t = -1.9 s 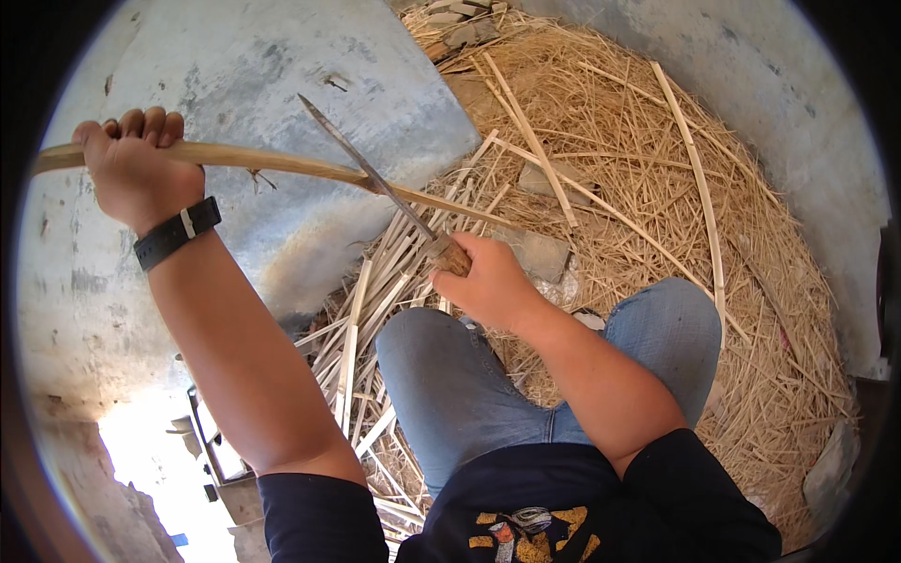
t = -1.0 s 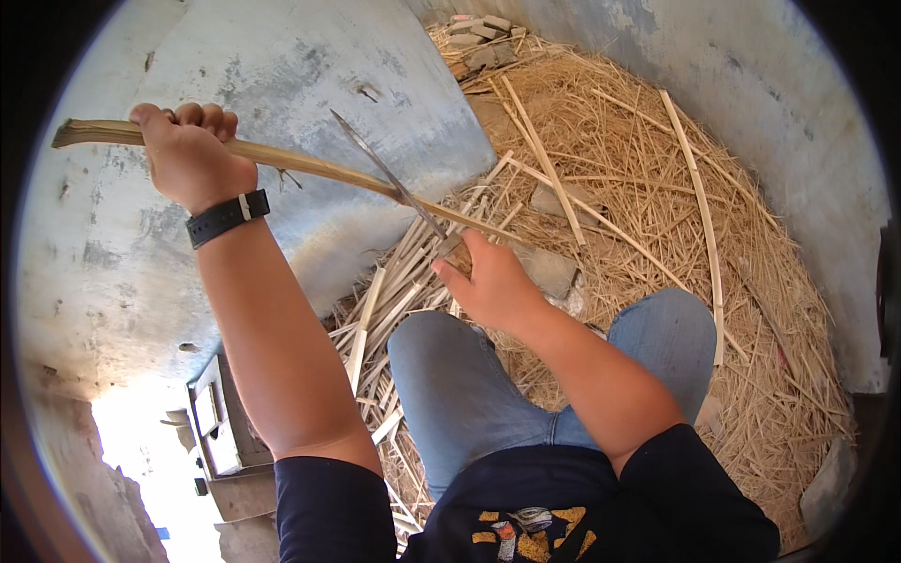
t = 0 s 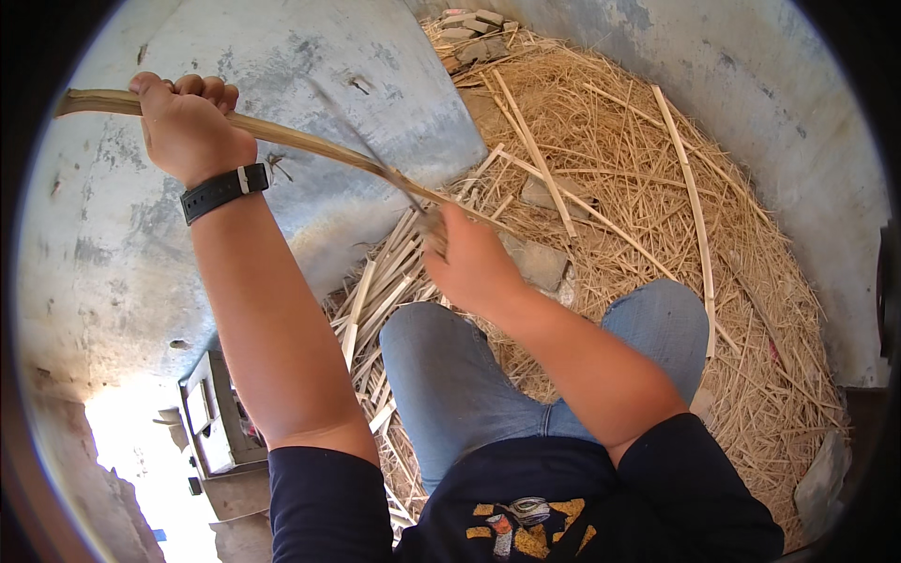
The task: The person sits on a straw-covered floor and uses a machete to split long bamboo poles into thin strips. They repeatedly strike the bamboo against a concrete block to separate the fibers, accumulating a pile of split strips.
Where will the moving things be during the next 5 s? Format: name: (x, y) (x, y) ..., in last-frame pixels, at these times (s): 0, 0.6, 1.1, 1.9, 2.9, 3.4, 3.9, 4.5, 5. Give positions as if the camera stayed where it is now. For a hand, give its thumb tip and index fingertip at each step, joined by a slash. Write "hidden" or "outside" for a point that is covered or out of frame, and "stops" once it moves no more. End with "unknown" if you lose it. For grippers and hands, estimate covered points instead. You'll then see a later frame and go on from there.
long bamboo strip: (315, 144) (311, 164) (304, 178) (360, 183) (308, 215) (301, 226) (305, 236) (313, 230) (304, 230)
machete with wooden handle: (386, 172) (368, 182) (355, 195) (458, 212) (435, 231) (437, 239) (458, 253) (491, 257) (492, 264)
left hand: (146, 77)/(175, 92) (135, 107)/(165, 118) (135, 138)/(161, 147) (191, 130)/(201, 145) (134, 174)/(145, 191) (132, 196)/(147, 212) (139, 210)/(146, 221) (141, 199)/(145, 209) (138, 199)/(142, 216)
right hand: (435, 252)/(442, 230) (426, 269)/(434, 240) (407, 276)/(416, 252) (473, 274)/(483, 264) (465, 292)/(472, 269) (461, 303)/(471, 286) (472, 299)/(478, 281) (491, 295)/(498, 277) (491, 301)/(504, 289)

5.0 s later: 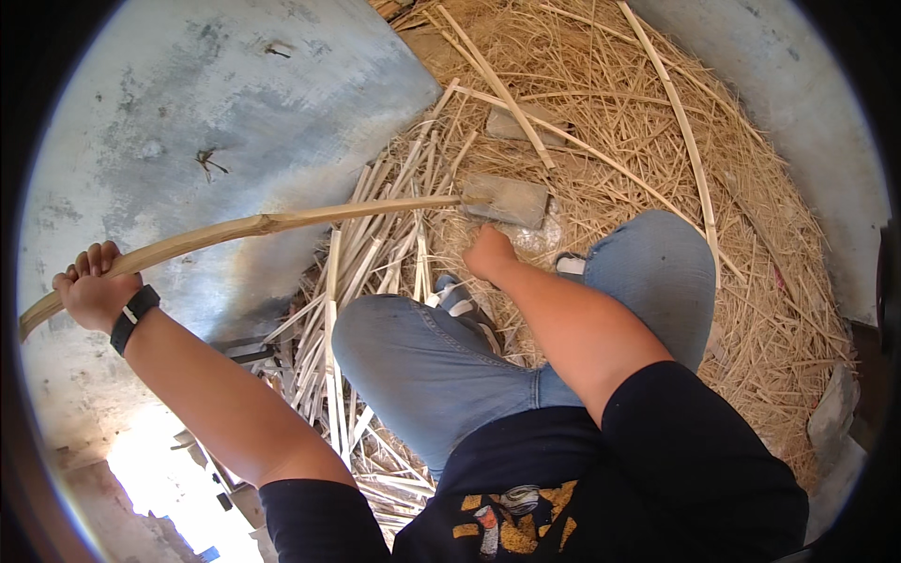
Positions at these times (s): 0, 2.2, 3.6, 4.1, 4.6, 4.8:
long bamboo strip: (242, 227) (190, 127) stops
machete with wooden handle: (463, 211) (336, 121) (365, 125) (362, 126) (373, 128) (330, 112)
right hand: (469, 252)/(481, 236) (389, 212)/(395, 188) (439, 194)/(460, 144) (429, 203)/(451, 182) (435, 185)/(459, 163) (393, 192)/(419, 158)

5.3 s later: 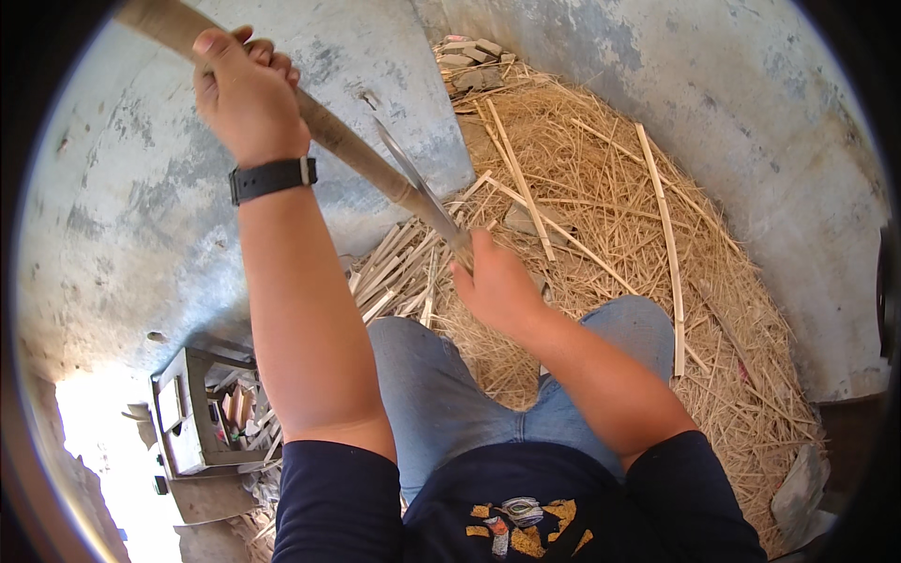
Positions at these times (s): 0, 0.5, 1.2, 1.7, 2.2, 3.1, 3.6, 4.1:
long bamboo strip: (345, 144) (331, 156) (330, 188) (322, 208) (321, 212) (313, 223) stops
machete with wooden handle: (421, 186) (441, 216) (434, 228) (457, 250) (473, 271) (485, 278) (464, 277) (449, 264)
left hand: (204, 34)/(250, 34) (178, 66)/(225, 57) (154, 112)/(187, 102) (147, 144)/(161, 136) (137, 153)/(151, 155) (130, 176)/(146, 177) (141, 156)/(148, 165) (148, 146)/(158, 138)
right hand: (457, 269)/(473, 254) (465, 272)/(477, 256) (453, 288)/(461, 275) (465, 300)/(473, 286) (473, 307)/(484, 296) (474, 313)/(484, 303) (466, 310)/(471, 297) (456, 307)/(464, 296)

